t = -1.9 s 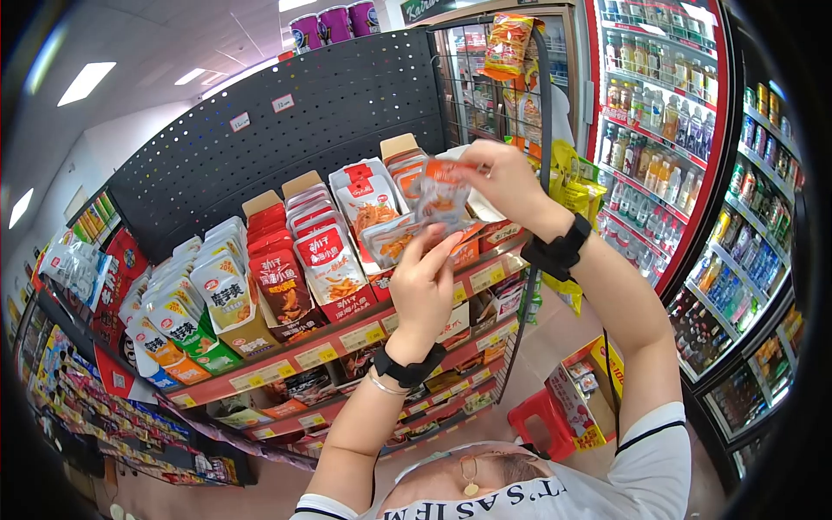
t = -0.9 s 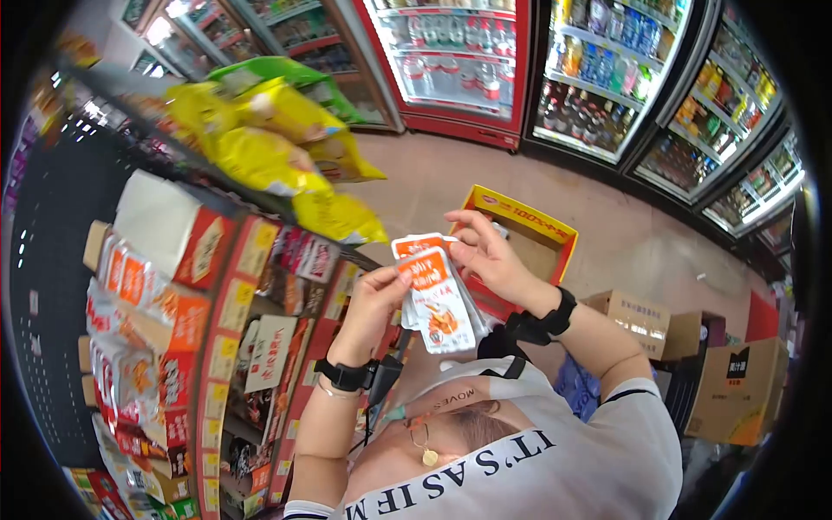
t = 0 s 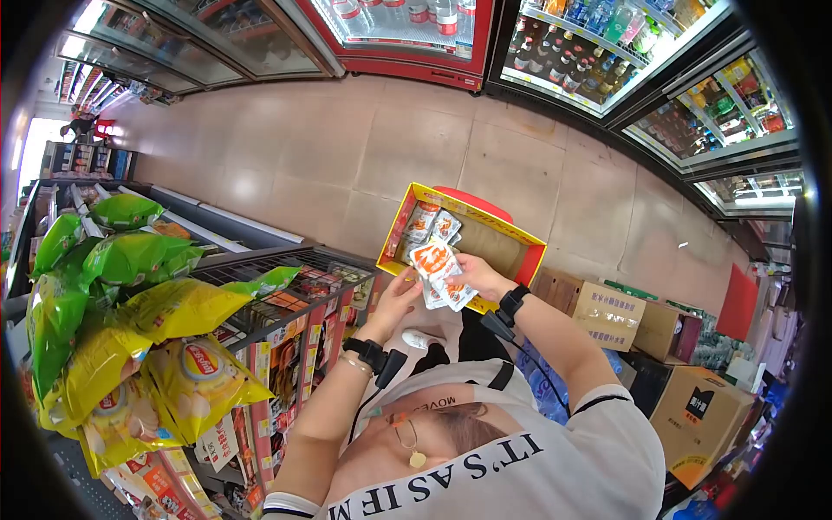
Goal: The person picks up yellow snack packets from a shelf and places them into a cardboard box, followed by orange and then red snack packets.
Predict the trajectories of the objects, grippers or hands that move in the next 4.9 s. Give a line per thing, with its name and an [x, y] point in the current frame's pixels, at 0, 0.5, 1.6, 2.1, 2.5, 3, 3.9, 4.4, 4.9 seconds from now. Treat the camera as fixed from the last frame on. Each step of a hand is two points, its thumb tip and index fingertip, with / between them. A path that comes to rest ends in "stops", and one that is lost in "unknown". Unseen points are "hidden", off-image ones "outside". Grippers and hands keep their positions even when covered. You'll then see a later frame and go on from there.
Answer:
bunch of orange snack packets: [441, 273] [476, 247] hidden hidden hidden hidden hidden hidden hidden
bunch of orange snack packets: [115, 454] [115, 454] [115, 454] [115, 454] [115, 454] [123, 477] [127, 487] [128, 485] hidden
left hand: [418, 283]/[415, 271] [378, 326]/[379, 322] [294, 394]/[292, 375] outside outside/[158, 513] outside outside outside unknown
right hand: [446, 282]/[440, 265] [477, 249]/[480, 240] [431, 272]/[435, 269] [238, 519]/[223, 513] unknown

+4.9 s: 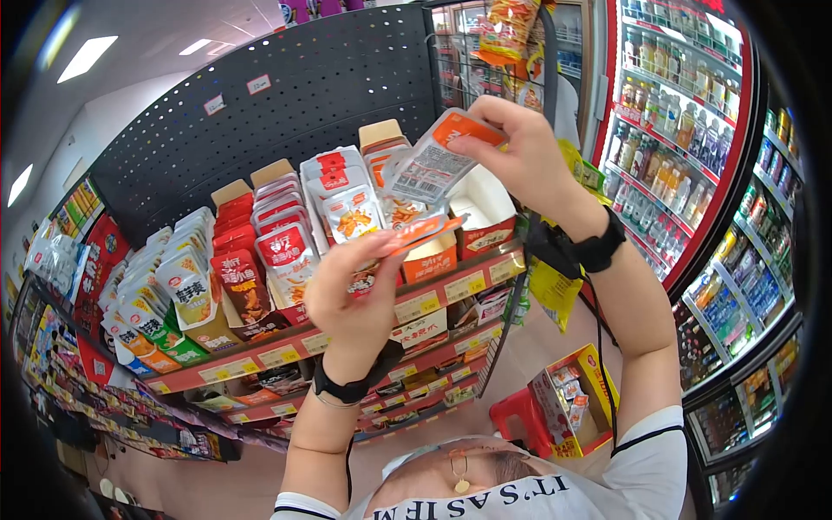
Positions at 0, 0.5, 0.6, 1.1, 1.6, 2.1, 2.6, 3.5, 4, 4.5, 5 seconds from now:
bunch of orange snack packets: [435, 169] [569, 318] [579, 336] [580, 381] [584, 394] [578, 409] [583, 418] stops
left hand: [395, 253]/[382, 236] [532, 325]/[539, 304] [551, 336]/[557, 316] [580, 365]/[580, 356] [578, 373]/[578, 364] [520, 390]/[518, 388] [501, 406]/[497, 404] [489, 352]/[492, 341] [424, 335]/[426, 306] [411, 330]/[413, 304] [410, 331]/[416, 307]
right hand: [457, 145]/[467, 136] [586, 297]/[584, 275] [596, 308]/[591, 293] [596, 379]/[584, 372] [588, 397]/[588, 392] [586, 414]/[586, 414] [594, 417]/[595, 417] [535, 388]/[533, 376] [435, 223]/[415, 202] [409, 158]/[392, 149] [401, 197]/[400, 174]

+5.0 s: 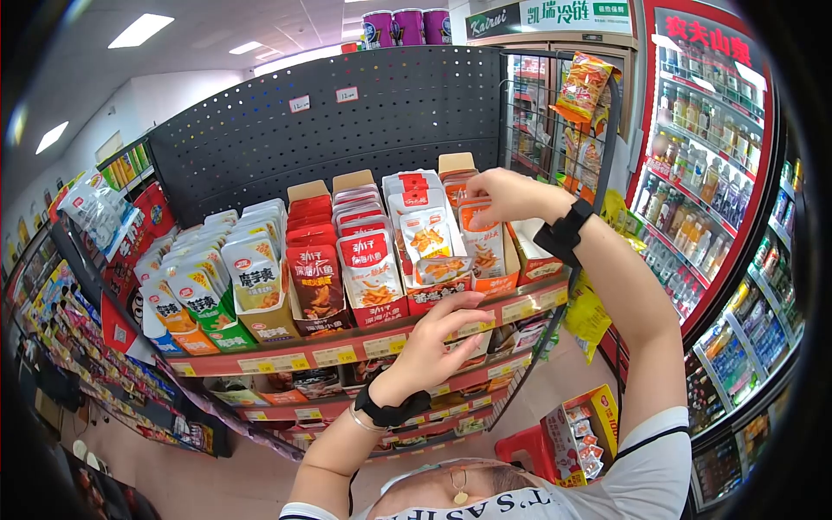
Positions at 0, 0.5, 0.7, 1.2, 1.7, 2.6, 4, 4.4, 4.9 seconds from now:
bunch of orange snack packets: [482, 238] [498, 253] [499, 262] [503, 262] [504, 262] [486, 243] [593, 402] [582, 427] [589, 442]
left hand: [480, 339]/[490, 317] [503, 289]/[499, 242] [503, 276]/[502, 239] [491, 268]/[496, 254] [493, 269]/[498, 257] [497, 272]/[499, 260] [586, 385]/[586, 388] [576, 415]/[573, 413] [547, 423]/[543, 419]
right hand: [478, 222]/[478, 203] [512, 257]/[504, 242] [521, 264]/[514, 255] [479, 187]/[467, 175] [481, 186]/[475, 174] [474, 212]/[477, 199] [600, 409]/[606, 390] [586, 426]/[588, 419] [586, 445]/[591, 440]

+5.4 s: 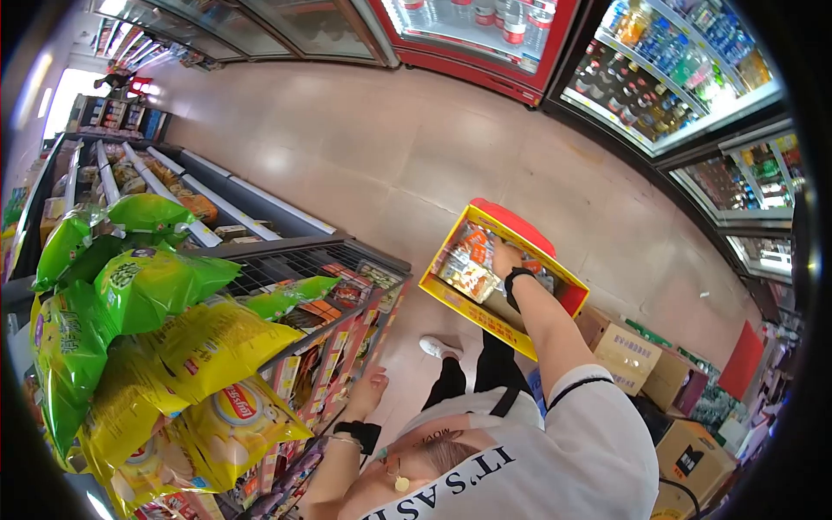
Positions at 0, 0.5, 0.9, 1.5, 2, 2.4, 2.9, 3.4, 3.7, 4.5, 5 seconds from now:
bunch of orange snack packets: [95, 423] [95, 423] [95, 423] [95, 423] [95, 423] [100, 424] [104, 446] outside [313, 493] [435, 363] [474, 323]
left hand: [387, 379]/[382, 370] [388, 383]/[384, 373] [356, 394]/[348, 374] [286, 475]/[277, 456] outside/[245, 519] outside/[253, 514] [265, 519]/[256, 509] [247, 505]/[263, 487] [276, 500]/[322, 494] [422, 375]/[435, 363] [463, 334]/[467, 331]
right hand: [496, 248]/[494, 238] [507, 254]/[512, 242] [493, 292]/[495, 285] outside/[257, 519] [79, 449]/[74, 444] [82, 428]/[73, 421] [86, 451]/[83, 443] outside [286, 501]/[299, 492] [450, 374]/[446, 363] [482, 333]/[480, 316]

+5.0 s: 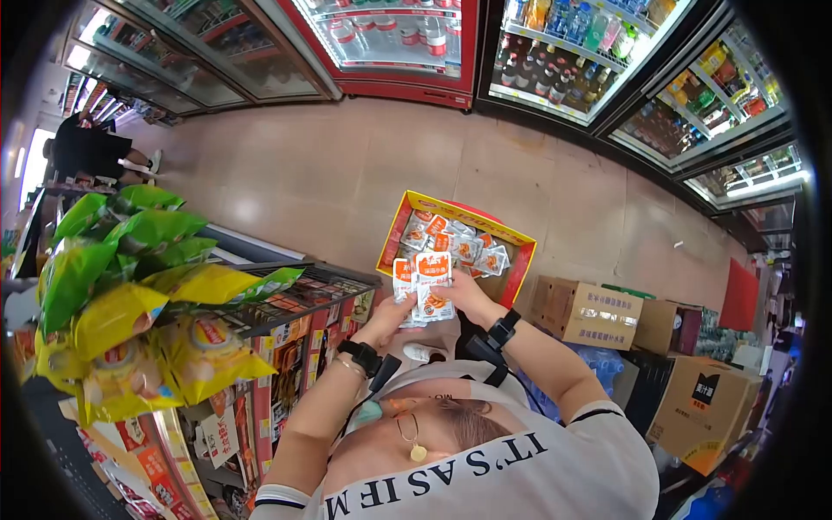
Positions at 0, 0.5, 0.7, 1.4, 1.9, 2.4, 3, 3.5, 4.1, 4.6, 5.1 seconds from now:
bunch of orange snack packets: [425, 285] [435, 275] [475, 266] [480, 256] hidden hidden hidden hidden hidden hidden hidden
white and yellow snack packets: [132, 465] [132, 465] [132, 465] [132, 465] [132, 465] [132, 465] [132, 465] [132, 465] [132, 466] [137, 487] hidden
left hand: [415, 294]/[421, 295] [421, 279]/[428, 284] [422, 296]/[425, 294] [385, 324]/[388, 322] [341, 332]/[346, 326] [275, 416]/[279, 402] [233, 519]/[224, 505] outside outside outside outside
right hand: [432, 289]/[427, 275] [441, 281]/[433, 270] [470, 268]/[469, 261] [487, 256]/[483, 255] [455, 257]/[458, 258] [351, 315]/[350, 315] [273, 466]/[267, 456] [122, 512]/[117, 512] [125, 466]/[111, 455] [128, 485]/[112, 477] unknown

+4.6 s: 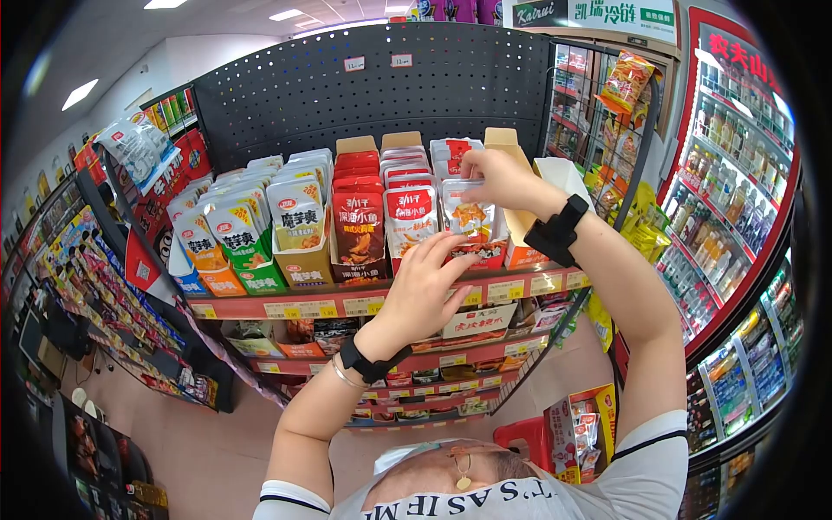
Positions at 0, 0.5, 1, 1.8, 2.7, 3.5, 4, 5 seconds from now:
white and yellow snack packets: [468, 213] [481, 162] [439, 291] [383, 326] [393, 333] [437, 350] [486, 392] [578, 413]
red and white snack packets: [463, 177] [463, 177] [463, 177] [463, 177] [469, 202] [533, 330] [537, 409] [584, 425]
left hand: [466, 288]/[475, 261] [454, 244]/[424, 184] [451, 313]/[460, 288] [384, 347]/[396, 326] [396, 348]/[406, 329] [455, 354]/[460, 343] [519, 411]/[528, 389] [540, 405]/[535, 401]
right hand: [463, 197]/[470, 178] [498, 135]/[503, 134] [447, 242]/[443, 232] [487, 154]/[480, 147] [466, 181]/[475, 173] [561, 308]/[553, 302] [556, 399]/[548, 393] [594, 427]/[591, 427]

